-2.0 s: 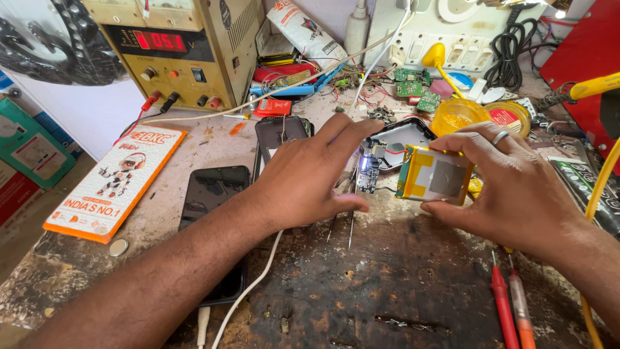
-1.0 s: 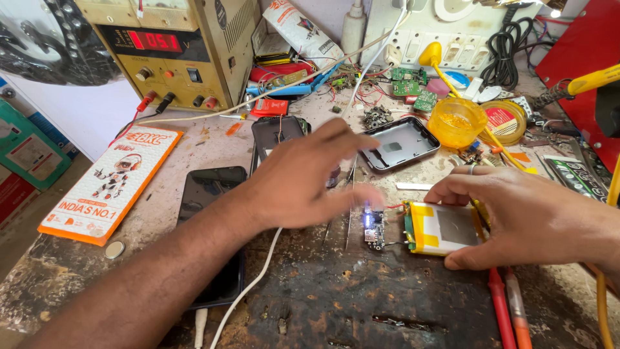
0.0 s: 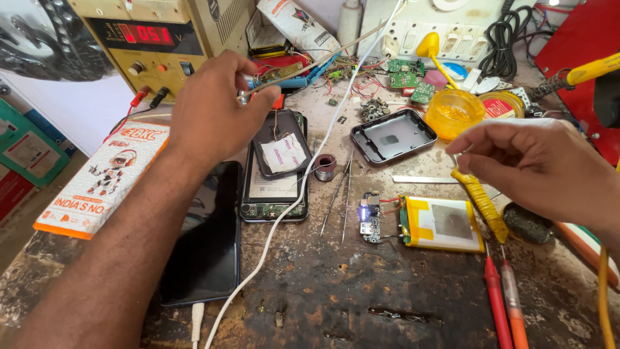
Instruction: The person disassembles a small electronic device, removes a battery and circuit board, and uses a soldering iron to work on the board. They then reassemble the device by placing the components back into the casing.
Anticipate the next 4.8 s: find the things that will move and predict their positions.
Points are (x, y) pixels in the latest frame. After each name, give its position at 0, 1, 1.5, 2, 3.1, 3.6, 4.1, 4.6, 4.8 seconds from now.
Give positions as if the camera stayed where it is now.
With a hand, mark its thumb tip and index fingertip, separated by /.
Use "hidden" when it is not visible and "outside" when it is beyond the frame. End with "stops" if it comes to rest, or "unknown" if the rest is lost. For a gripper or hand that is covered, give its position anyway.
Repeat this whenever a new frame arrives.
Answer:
yellow-taped silver battery: (441, 224) (444, 224) (452, 198) (514, 158) (446, 232) (438, 223) (424, 213) stops
small circuit board with blue LED: (369, 218) (369, 218) (408, 181) (448, 86) (381, 246) (363, 229) stops
dark purple casing cover with round pad and white tape: (281, 143) (283, 143) (269, 123) (251, 84) (317, 132) (336, 140) (361, 172) (337, 220) (334, 235)
left hand: (271, 95)/(247, 75) (284, 140)/(244, 88) (269, 109)/(242, 79) (237, 52)/(221, 35) (302, 101)/(316, 86) (319, 111)/(340, 93) (344, 149)/(379, 96) (316, 206)/(357, 190) (310, 220)/(354, 207)
right hand: (462, 160)/(453, 153) (456, 219)/(459, 208) (472, 215)/(437, 179) (564, 147)/(468, 134) (464, 263)/(420, 211) (450, 260)/(420, 198) (414, 201)/(408, 176) (405, 238)/(382, 203) (394, 259)/(380, 231)

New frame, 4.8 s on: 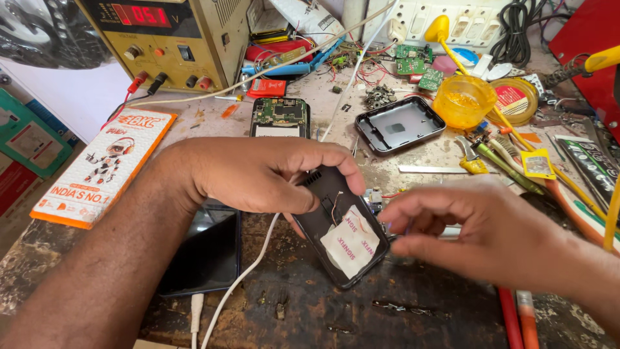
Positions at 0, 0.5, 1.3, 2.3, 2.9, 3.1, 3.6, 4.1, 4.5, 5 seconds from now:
dark purple casing cover with round pad and white tape: (338, 225) (339, 247) (324, 258) (327, 254) (335, 252) (337, 252) (347, 253) (353, 274) (347, 267) (343, 261)
left hand: (313, 209)/(359, 196) (320, 253)/(343, 220) (315, 263)/(345, 254) (336, 269)/(339, 246) (353, 243)/(348, 232) (358, 242)/(357, 234) (365, 239)/(364, 234) (358, 236)/(358, 234) (368, 235)/(367, 231) (360, 236)/(366, 235)
right hand: (400, 250)/(386, 222) (381, 273)/(378, 245) (395, 287)/(394, 269) (401, 291)/(417, 278) (401, 272)/(408, 253) (398, 282)/(397, 255) (410, 261)/(414, 244) (401, 268)/(404, 243) (408, 302)/(381, 279) (432, 236)/(429, 222)

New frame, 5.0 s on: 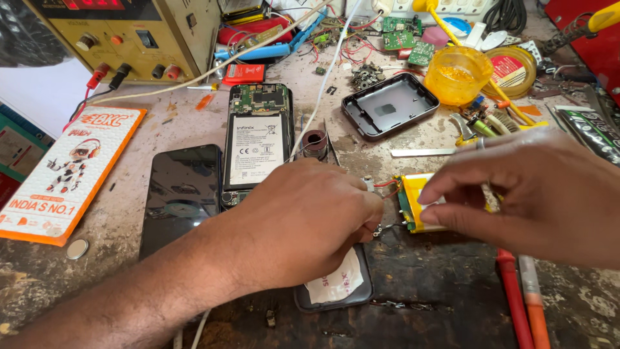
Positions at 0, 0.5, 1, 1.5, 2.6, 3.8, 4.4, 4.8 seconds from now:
yellow-taped silver battery: (431, 202) (442, 201) (440, 203) (460, 206) stops
small circuit board with blue LED: hidden hidden hidden (384, 211) (370, 233) (370, 233) (379, 219) hidden
dark purple casing cover with round pad and white tape: (332, 267) (345, 266) (350, 262) (354, 254) (395, 205) (355, 155) (352, 178) (371, 212)
left hand: (349, 236)/(357, 235) (374, 233)/(370, 228) (374, 228)/(375, 218) (386, 241)/(373, 202) (365, 173)/(370, 160) (362, 243)/(385, 77) (355, 256)/(392, 104) (361, 290)/(425, 125)
right hand: (430, 230)/(426, 213) (426, 242)/(412, 180) (421, 226)/(412, 204) (400, 236)/(398, 221) (444, 269)/(427, 205) (415, 195)/(412, 169) (393, 217)/(381, 203) (419, 213)/(396, 189)

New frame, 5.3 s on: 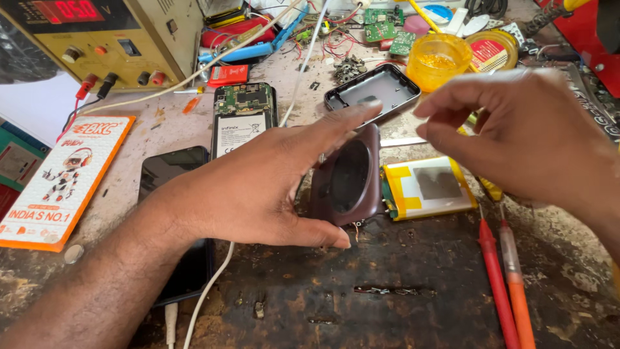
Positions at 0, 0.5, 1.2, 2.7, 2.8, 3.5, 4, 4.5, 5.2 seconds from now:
dark purple casing cover with round pad and white tape: (347, 176) (360, 177) (364, 180) (353, 181) (353, 183) stops
yellow soldering iron: (573, 5) hidden hidden (568, 38) (575, 52) (533, 137) (520, 140) stops
left hand: (341, 248)/(372, 100) (347, 246)/(385, 122) (353, 247)/(388, 122) (345, 247)/(367, 116) (343, 248)/(366, 127) (349, 251)/(377, 141) (347, 251)/(373, 138) (348, 250)/(372, 139) (348, 252)/(377, 141)
right hand: (426, 132)/(427, 112) (514, 23)/(510, 29) (557, 3)/(552, 27) (611, 62)/(577, 78) (614, 67)/(578, 83) (581, 100)/(548, 109) (580, 107)/(546, 110) (578, 108)/(544, 114) (573, 111)/(542, 115)

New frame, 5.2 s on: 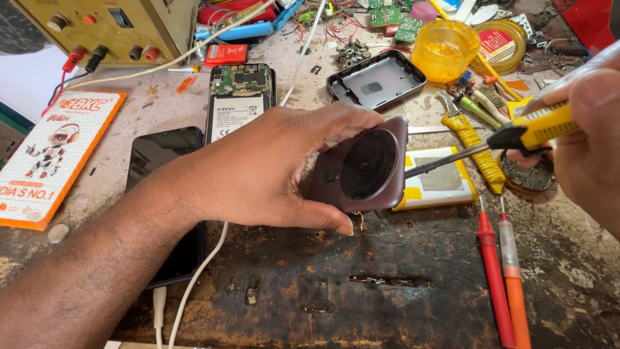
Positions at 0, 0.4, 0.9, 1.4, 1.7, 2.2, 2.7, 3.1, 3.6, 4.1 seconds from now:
small circuit board with blue LED: hidden hidden hidden hidden hidden hidden hidden hidden (357, 210) (350, 198)
dark purple casing cover with round pad and white tape: (360, 166) (360, 168) (360, 166) (360, 166) (361, 167) (361, 166) (365, 164) (366, 158) (345, 156) (343, 160)
yellow soldering iron: (530, 130) (530, 130) (524, 133) (524, 132) (523, 132) (529, 130) (560, 125) (534, 129) (480, 135) (433, 129)
left hand: (348, 238)/(384, 122) (347, 239)/(382, 122) (347, 238)/(383, 122) (348, 239)/(382, 122) (348, 238)/(384, 122) (348, 237)/(385, 120) (351, 238)/(385, 120) (359, 238)/(406, 86) (345, 239)/(374, 76) (329, 222)/(388, 97)
right hand: (588, 100)/(553, 106) (590, 96)/(551, 99) (581, 98)/(554, 106) (575, 99)/(553, 106) (577, 98)/(556, 100) (584, 96)/(554, 109) (588, 101)/(576, 93) (587, 87)/outside (388, 253)/(448, 131) (379, 212)/(400, 134)

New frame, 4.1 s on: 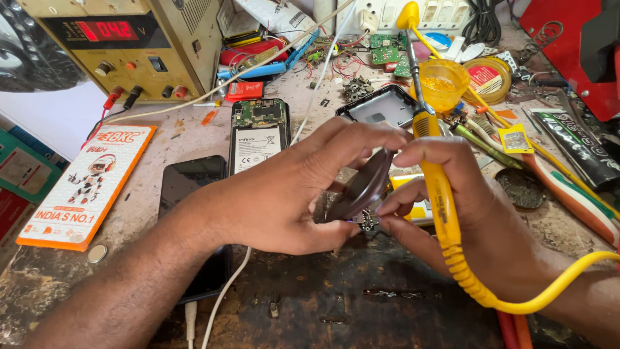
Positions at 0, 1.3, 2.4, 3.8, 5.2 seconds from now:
small circuit board with blue LED: (366, 217) (364, 201) (367, 197) hidden (390, 200)
dark purple casing cover with round pad and white tape: (361, 186) (352, 176) (369, 157) hidden hidden
yellow soldering iron: (432, 160) (440, 164) (436, 170) (436, 167) outside
left hand: (350, 237)/(395, 138) (365, 241)/(386, 162) (365, 206)/(383, 168) (360, 205)/(356, 198) (371, 200)/(371, 200)
right hand: (390, 229)/(406, 164) (389, 215)/(413, 151) (381, 226)/(410, 162) (392, 210)/(411, 154) (605, 69)/(553, 87)

